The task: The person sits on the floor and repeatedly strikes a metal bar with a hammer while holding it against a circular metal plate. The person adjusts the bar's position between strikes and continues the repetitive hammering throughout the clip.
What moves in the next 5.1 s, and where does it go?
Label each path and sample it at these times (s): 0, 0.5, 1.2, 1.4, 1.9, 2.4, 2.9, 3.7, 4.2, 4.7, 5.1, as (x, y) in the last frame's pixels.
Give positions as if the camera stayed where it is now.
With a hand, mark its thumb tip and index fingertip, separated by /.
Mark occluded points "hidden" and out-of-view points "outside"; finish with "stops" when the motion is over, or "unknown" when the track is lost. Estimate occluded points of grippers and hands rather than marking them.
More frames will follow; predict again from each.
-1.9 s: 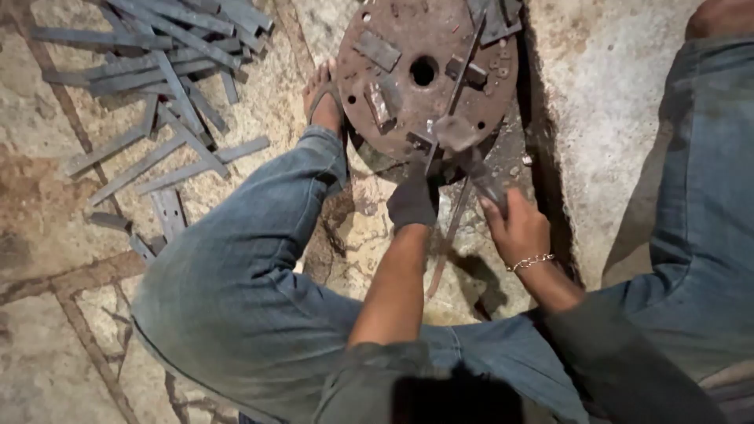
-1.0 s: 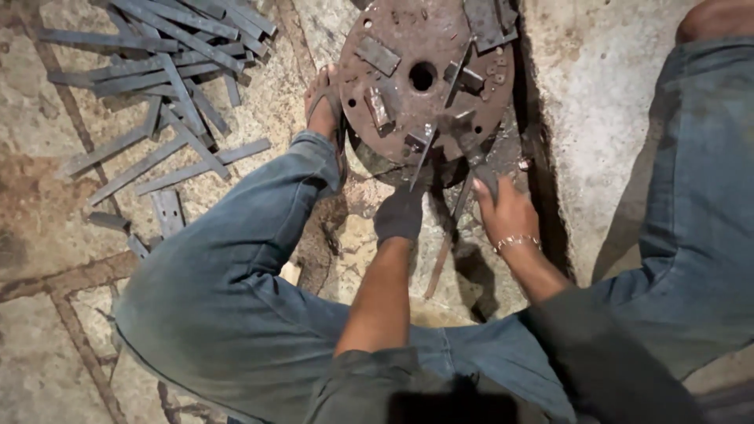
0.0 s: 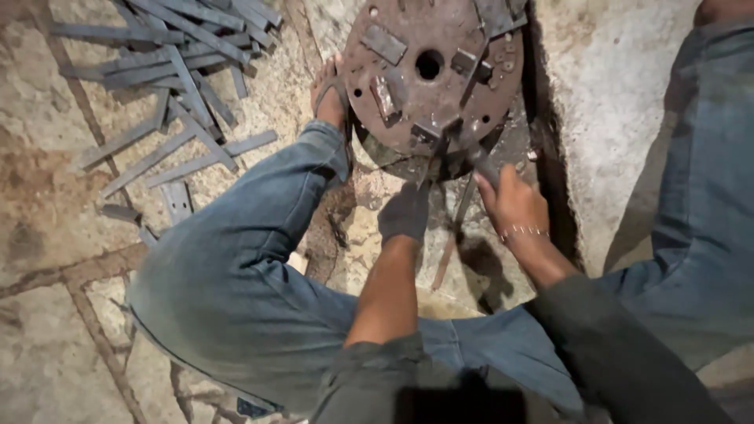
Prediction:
metal-handled hammer: (482, 163) (486, 156) (525, 169) (492, 162) (483, 165) (494, 159) (501, 159) (605, 149) (615, 157) stops
flat blue-gray metal strip: (454, 118) (431, 139) (477, 82) (479, 69) (473, 73) (468, 64) (448, 118) (451, 77) (468, 94) (586, 126) (703, 149)
left hand: (423, 188)/(416, 191) (412, 207)/(412, 194) (446, 142)/(432, 154) (446, 138)/(432, 145) (441, 145)/(427, 149) (448, 145)/(439, 141) (427, 177)/(414, 185) (437, 163)/(415, 156) (471, 163)/(451, 163) (532, 197)/(506, 185) (526, 202)/(497, 174)
right hand: (477, 179)/(502, 181) (483, 174)/(505, 182) (514, 190)/(530, 186) (488, 179)/(509, 183) (484, 185)/(505, 191) (492, 181)/(511, 182) (496, 180)/(517, 178) (601, 173)/(628, 170) (673, 151)/(753, 107) (577, 158)/(609, 147) (691, 164)/(673, 165)

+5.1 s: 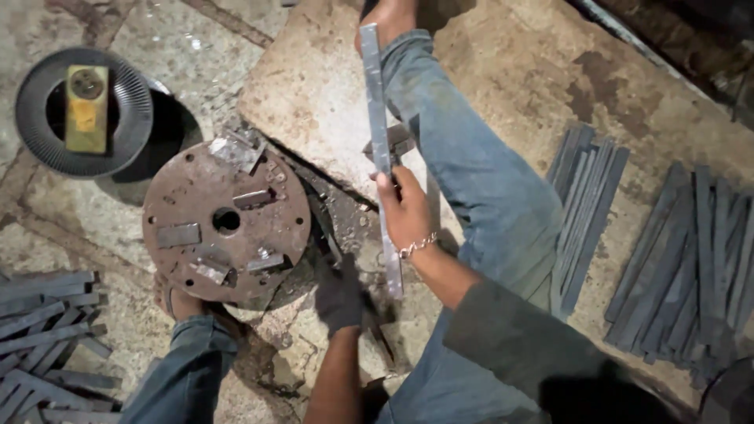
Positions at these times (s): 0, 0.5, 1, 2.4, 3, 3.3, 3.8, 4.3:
flat blue-gray metal strip: (382, 161) (391, 209) (362, 226) (338, 221) (340, 210) (351, 203) (340, 226) (340, 223)
long rusty brown metal bar: (359, 294) (352, 274) (328, 213) (337, 225) (332, 225) (325, 226) (336, 226) (337, 228)
left hand: (350, 257)/(322, 253) (359, 269)/(348, 268) (314, 202)/(307, 191) (306, 207)/(316, 201) (309, 208)/(317, 201) (286, 208)/(295, 192) (301, 204)/(311, 204) (304, 208)/(314, 203)
right hand: (381, 175)/(383, 177) (390, 207)/(393, 198) (360, 215)/(360, 212) (339, 227)/(343, 227) (343, 220)/(340, 217) (362, 207)/(350, 196) (339, 226)/(339, 211) (341, 226)/(341, 210)

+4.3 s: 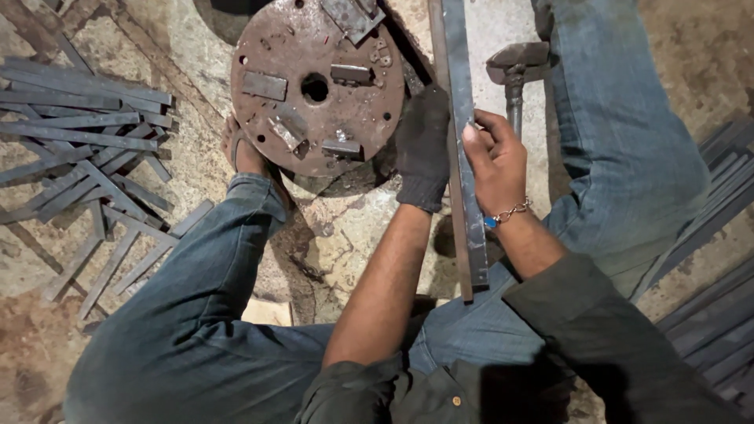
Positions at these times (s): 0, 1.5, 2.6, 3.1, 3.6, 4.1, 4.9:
long rusty brown metal bar: (450, 135) (452, 145) (453, 147) (455, 147) (453, 146) (423, 174) (425, 199)
left hand: (437, 96)/(446, 96) (436, 95)/(443, 97) (434, 97)/(442, 98) (438, 104)/(444, 100) (437, 105)/(444, 100) (429, 169)/(416, 167) (427, 176)/(422, 192)
right hand: (467, 132)/(471, 115) (468, 127)/(468, 108) (467, 129)/(467, 113) (472, 128)/(472, 113) (469, 129)/(471, 113) (489, 121)/(492, 104) (466, 120)/(461, 114)

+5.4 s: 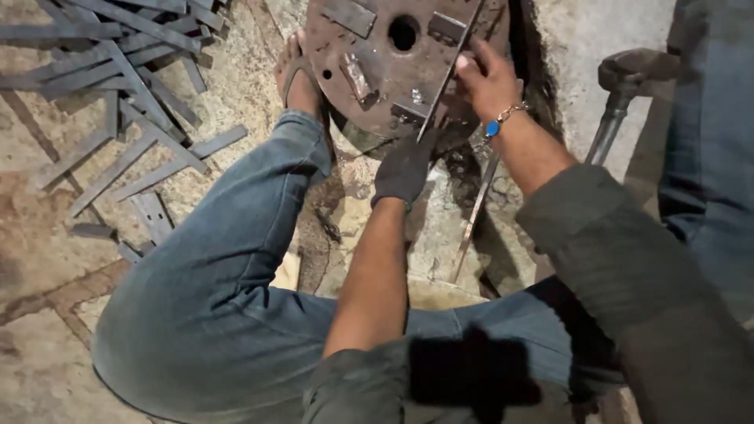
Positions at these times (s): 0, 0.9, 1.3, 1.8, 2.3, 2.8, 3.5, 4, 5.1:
metal-handled hammer: (610, 124) (616, 111) (485, 106) (465, 106) (507, 84) (474, 103) (609, 102) (679, 130) (679, 130)
flat blue-gray metal strip: (450, 71) (439, 46) (433, 67) (431, 81) (445, 55) (439, 69) (439, 45) (629, 100) (599, 145)
long rusty brown metal bar: (483, 188) (483, 188) (483, 188) (483, 188) (483, 188) (483, 188) (483, 188) (483, 188) (496, 200)
left hand: (432, 133)/(425, 134) (418, 107)/(406, 117) (408, 126)/(402, 137) (407, 128)/(404, 135) (416, 123)/(401, 129) (414, 121)/(404, 131) (436, 147)/(446, 132) (572, 167)/(585, 196) (504, 179)/(486, 182)
right hand: (462, 62)/(466, 41) (598, 123)/(623, 120) (477, 131)/(498, 137) (461, 126)/(483, 127) (497, 113)/(519, 107) (470, 126)/(497, 118) (591, 120)/(631, 94) (625, 65)/(623, 49) (604, 140)/(620, 106)

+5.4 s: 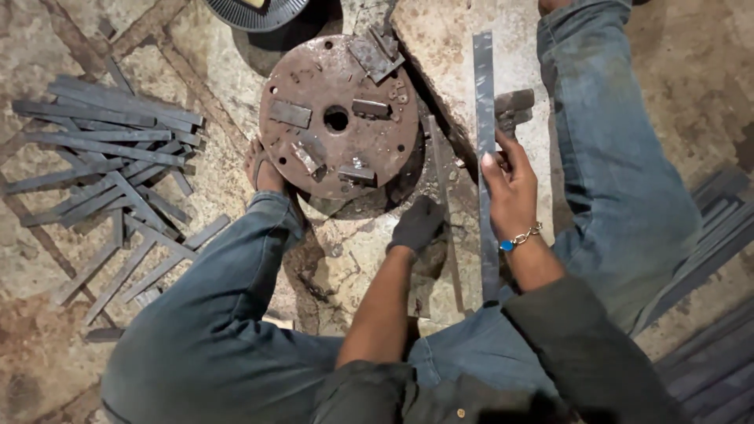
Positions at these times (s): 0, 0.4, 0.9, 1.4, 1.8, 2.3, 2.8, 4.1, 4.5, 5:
flat blue-gray metal strip: (487, 167) (485, 159) (484, 163) (481, 161) (477, 156) (480, 143) (483, 144) (483, 146) stops
long rusty brown metal bar: (447, 214) (444, 209) (438, 209) (448, 147) (458, 148) (466, 148) stops
left hand: (443, 207)/(434, 212) (458, 218)/(437, 216) (443, 217)/(435, 216) (455, 139)/(454, 118) (452, 135)/(458, 130) (458, 134)/(464, 129) stops
right hand: (485, 158)/(493, 133) (483, 157)/(495, 130) (481, 159)/(493, 132) (481, 149)/(488, 123) (477, 147)/(482, 122) (480, 144)/(486, 119) (483, 141)/(491, 116) (482, 142)/(489, 116) (478, 142)/(486, 118) (481, 143)/(485, 121)

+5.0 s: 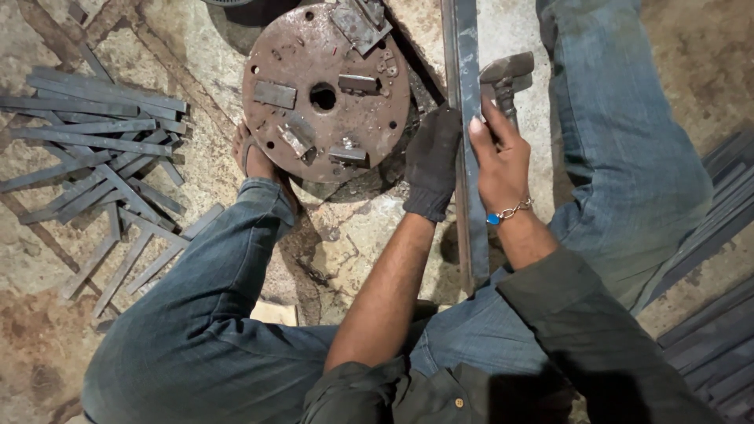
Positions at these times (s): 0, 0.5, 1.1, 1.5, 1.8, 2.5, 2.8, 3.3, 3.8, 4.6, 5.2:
metal-handled hammer: (509, 111) (509, 111) (509, 111) (509, 111) (509, 111) (509, 111) (509, 111) (509, 111) (509, 111) (496, 128) (492, 81)
flat blue-gray metal strip: (472, 130) (474, 127) (467, 123) (462, 129) (463, 131) (460, 133) (460, 132) (461, 134) (463, 131) (455, 108) (465, 81)
long rusty brown metal bar: (457, 132) (459, 132) (454, 124) (453, 129) (453, 131) (453, 134) (453, 133) (452, 135) (421, 192) (429, 142) (429, 142)
left hand: (450, 116)/(456, 107) (451, 114)/(458, 104) (452, 113)/(453, 103) (446, 116)/(452, 108) (444, 111)/(453, 111) (439, 116)/(446, 103) (442, 114)/(451, 108) (446, 114)/(450, 105) (432, 196)/(422, 198) (444, 161)/(457, 180) (447, 138)/(463, 167)
right hand: (474, 124)/(479, 99) (476, 121)/(484, 93) (466, 133)/(476, 106) (463, 133)/(467, 103) (469, 129)/(468, 99) (463, 127)/(465, 97) (466, 127)/(465, 102) (457, 137)/(463, 103) (455, 145)/(468, 111) (496, 149)/(529, 136) (498, 121)/(513, 121)

